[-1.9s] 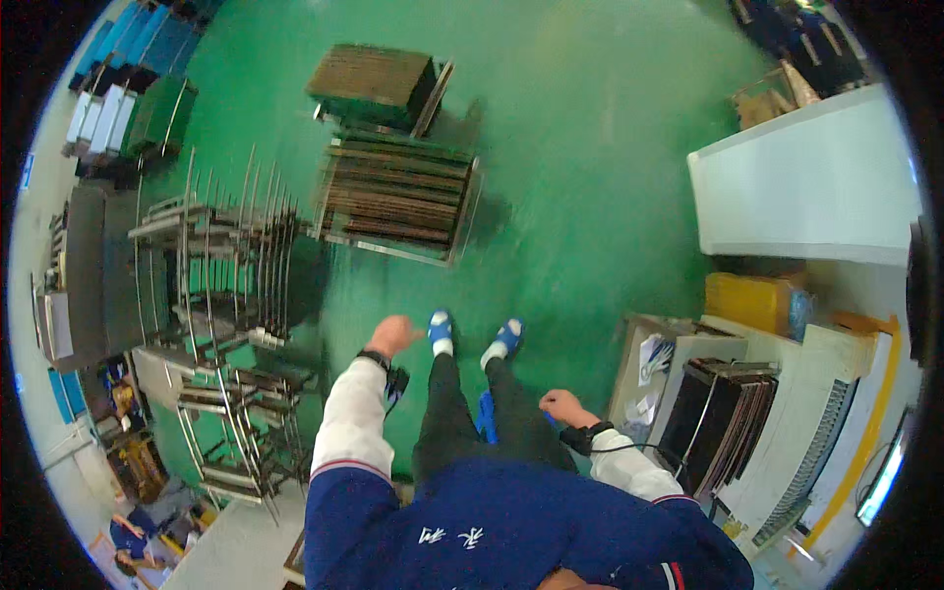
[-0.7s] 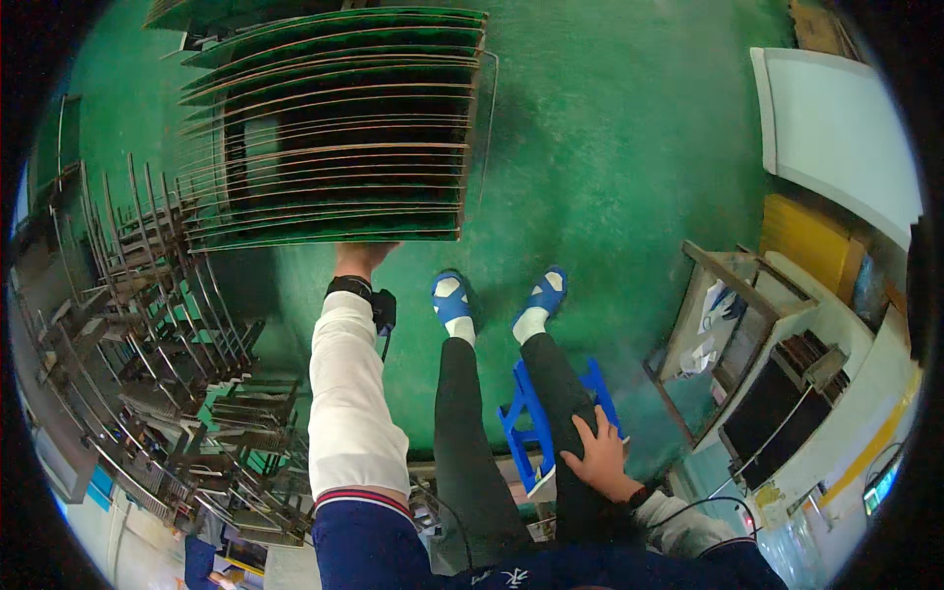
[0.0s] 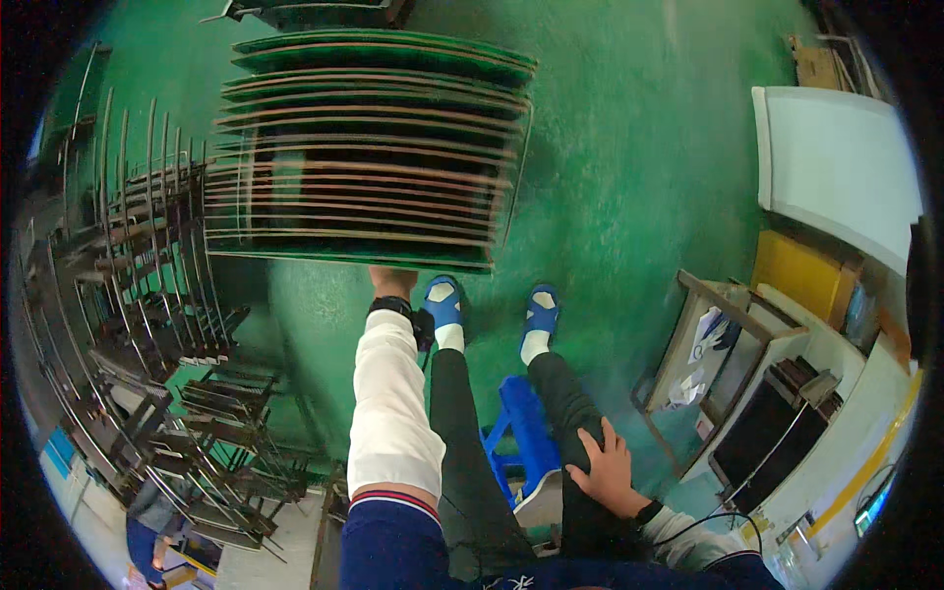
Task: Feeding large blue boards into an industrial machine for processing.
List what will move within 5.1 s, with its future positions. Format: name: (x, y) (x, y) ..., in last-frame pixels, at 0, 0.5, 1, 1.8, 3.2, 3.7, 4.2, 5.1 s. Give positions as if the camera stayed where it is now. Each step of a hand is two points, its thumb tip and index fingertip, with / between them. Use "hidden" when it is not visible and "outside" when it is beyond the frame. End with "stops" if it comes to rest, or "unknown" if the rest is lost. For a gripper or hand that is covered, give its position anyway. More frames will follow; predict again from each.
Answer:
metal rack of green circuit boards: (369, 159) (422, 286) (419, 300) stops
left hand: (430, 245)/(421, 226) (474, 363)/(466, 346) (449, 410)/(437, 394) (434, 441)/(417, 422) (604, 422)/(591, 410) (519, 415)/(513, 412) (579, 393)/(572, 390) (637, 333)/(627, 334)
right hand: (578, 470)/(590, 433) (583, 479)/(590, 445) (567, 483)/(573, 450) (639, 454)/(645, 425) (712, 388)/(711, 386) (707, 420)/(705, 407) (735, 384)/(731, 375) (760, 341)/(754, 338)

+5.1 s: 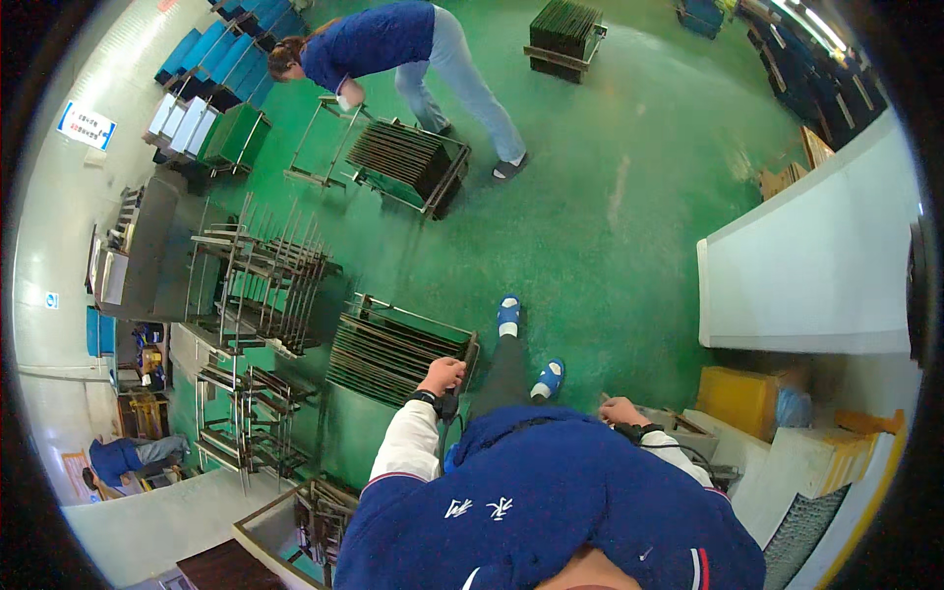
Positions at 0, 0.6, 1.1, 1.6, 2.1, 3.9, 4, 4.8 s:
left hand: (464, 363)/(464, 367) (469, 265)/(465, 269) (471, 311)/(468, 318) (485, 379)/(483, 384) (490, 410)/(492, 408) (429, 428)/(440, 426) (429, 428)/(441, 426) (423, 417)/(432, 414)
right hand: (599, 409)/(601, 410) (573, 354)/(574, 356) (587, 350)/(586, 353) (616, 382)/(616, 383) (633, 389)/(631, 390) (554, 403)/(557, 406) (554, 403)/(556, 405) (550, 418)/(554, 418)

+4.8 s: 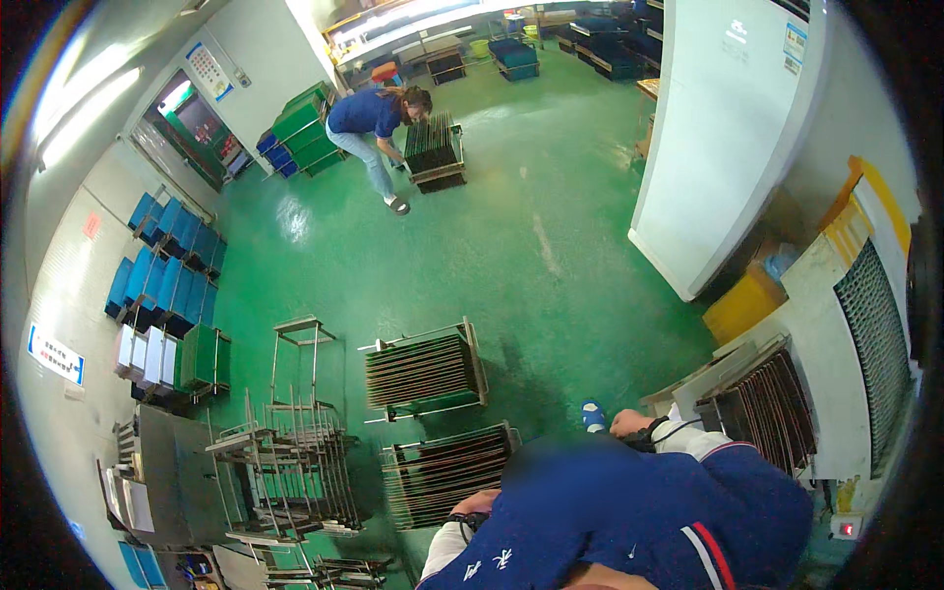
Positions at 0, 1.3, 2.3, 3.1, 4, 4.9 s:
left hand: (505, 502)/(512, 496) (512, 508)/(518, 499) (510, 505)/(518, 498) (511, 505)/(519, 498) (515, 499)/(522, 494) (524, 493)/(532, 486)
right hand: (611, 432)/(614, 431) (612, 429)/(615, 429) (609, 431)/(611, 430) (606, 430)/(609, 429) (612, 429)/(614, 428) (631, 431)/(633, 432)

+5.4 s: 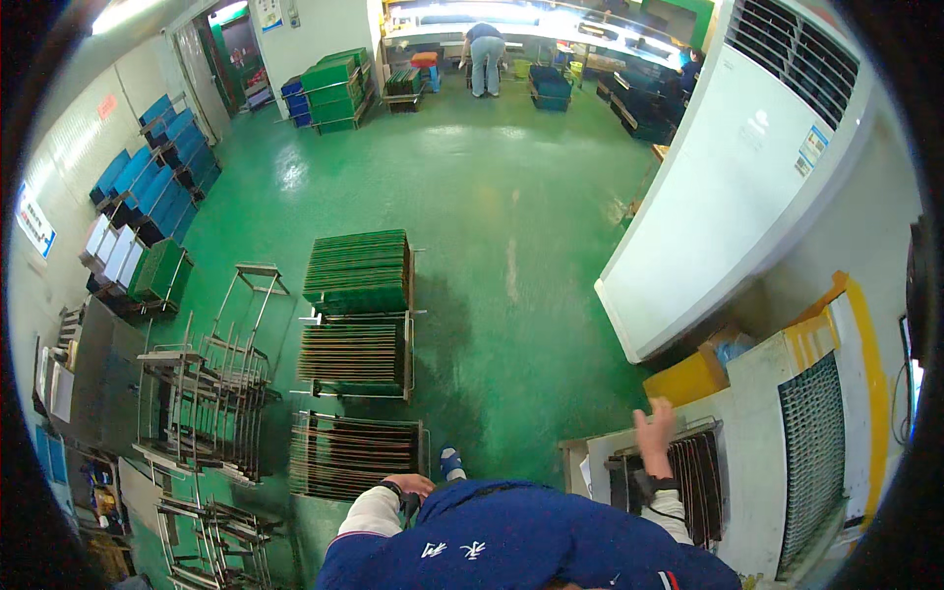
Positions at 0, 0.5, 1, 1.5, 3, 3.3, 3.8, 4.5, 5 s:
left hand: (433, 492)/(437, 494) (434, 500)/(445, 495) (440, 506)/(445, 493) (431, 507)/(446, 488) (437, 523)/(486, 480) (436, 523)/(483, 478) (436, 526)/(484, 479) (443, 529)/(486, 488) (448, 539)/(489, 495)
right hand: (639, 414)/(653, 402) (697, 469)/(714, 468) (682, 477)/(700, 477) (682, 475)/(700, 476) (683, 478)/(700, 478) (684, 476)/(700, 477) (687, 473)/(705, 474) stops

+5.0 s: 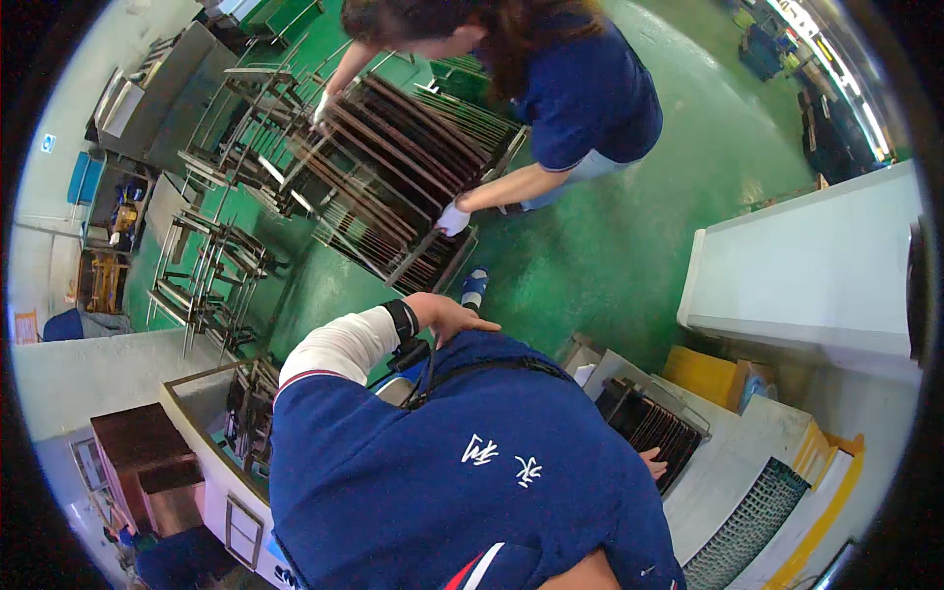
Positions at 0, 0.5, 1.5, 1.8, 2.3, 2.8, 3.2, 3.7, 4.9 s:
left hand: (431, 350)/(498, 330) (436, 353)/(502, 333) (461, 305)/(529, 302) (453, 305)/(529, 300) (452, 312)/(517, 303) (446, 313)/(513, 306) (467, 309)/(492, 305) (488, 304)/(495, 306) (482, 297)/(495, 291)
right hand: (660, 447)/(668, 464) (657, 450)/(666, 464) (651, 452)/(661, 464) (649, 453)/(660, 464) (647, 450)/(660, 461) (645, 445)/(657, 456) (643, 436)/(657, 447) (643, 433)/(658, 444) unknown

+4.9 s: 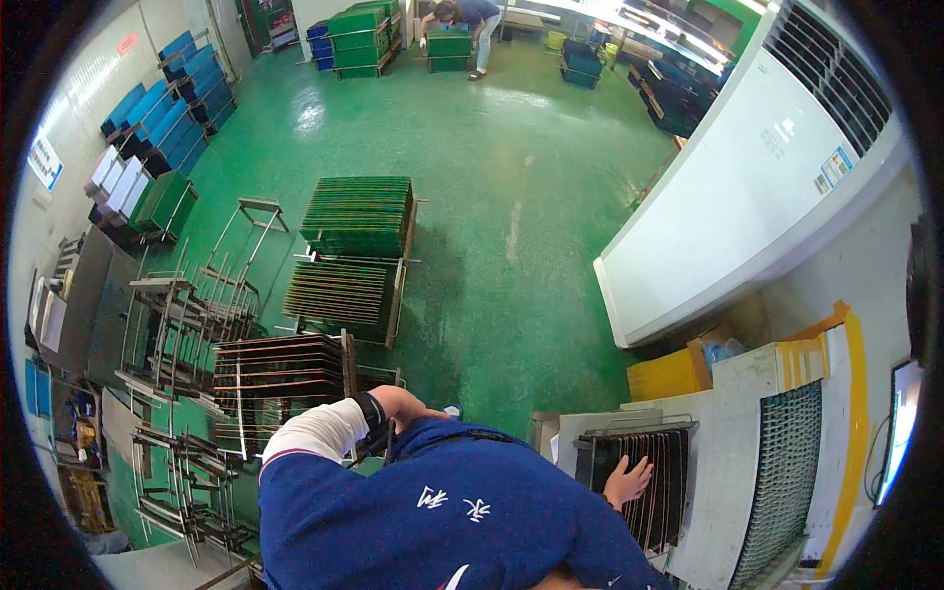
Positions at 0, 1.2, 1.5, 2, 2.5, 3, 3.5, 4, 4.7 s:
left hand: (424, 431)/(434, 420) (415, 437)/(438, 425) (434, 431)/(439, 430) (406, 445)/(442, 427) (435, 436)/(443, 426) (406, 445)/(443, 422) (413, 444)/(446, 424) (396, 442)/(448, 424) (432, 429)/(432, 430)

